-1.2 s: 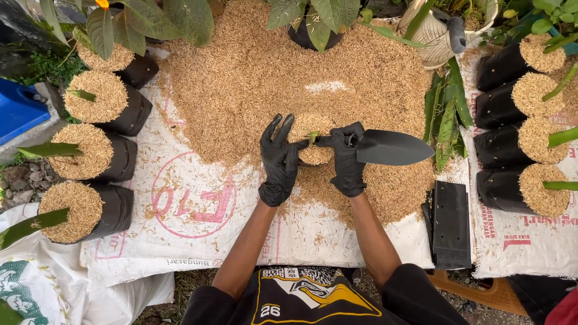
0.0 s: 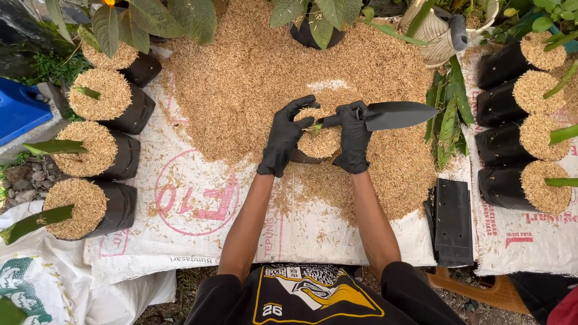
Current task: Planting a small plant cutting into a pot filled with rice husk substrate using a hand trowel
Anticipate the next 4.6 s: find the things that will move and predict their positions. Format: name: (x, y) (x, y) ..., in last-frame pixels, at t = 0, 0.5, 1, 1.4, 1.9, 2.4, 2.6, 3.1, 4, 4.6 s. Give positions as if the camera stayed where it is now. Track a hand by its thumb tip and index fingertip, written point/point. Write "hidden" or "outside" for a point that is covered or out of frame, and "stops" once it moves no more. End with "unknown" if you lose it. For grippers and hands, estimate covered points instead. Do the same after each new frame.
black hand trowel: (387, 116) (392, 105) (394, 125) (400, 140) (386, 160) (400, 145) (383, 117) (379, 100) (392, 120) (376, 149)
right hand: (342, 104)/(345, 100) (332, 102)/(337, 99) (338, 113)/(344, 108) (341, 125)/(349, 120) (340, 140)/(342, 138) (356, 121)/(354, 123) (352, 112)/(347, 115) (360, 98)/(352, 100) (373, 112)/(376, 115) (364, 132)/(369, 139)

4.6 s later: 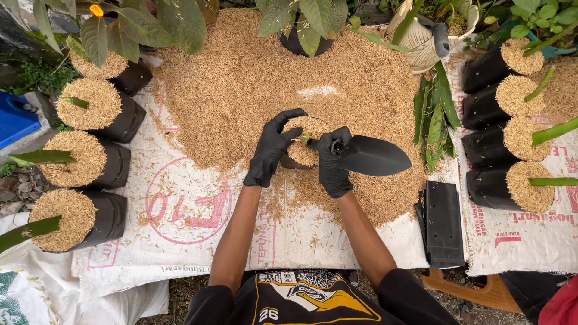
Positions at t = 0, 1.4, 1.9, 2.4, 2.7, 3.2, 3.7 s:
black hand trowel: (364, 154) (380, 133) (395, 149) (388, 154) (375, 106) (329, 126) (329, 125)
left hand: (305, 131)/(303, 111) (302, 144)/(291, 110) (294, 143)/(289, 118) (308, 154)/(279, 120) (303, 153)/(281, 119) (315, 130)/(312, 109) (306, 126)/(301, 108)
right hand: (352, 138)/(357, 144) (369, 126)/(370, 129) (341, 133)/(344, 124) (339, 126)/(340, 136) (358, 127)/(369, 138) (339, 149)/(343, 128) (337, 148)/(327, 115)

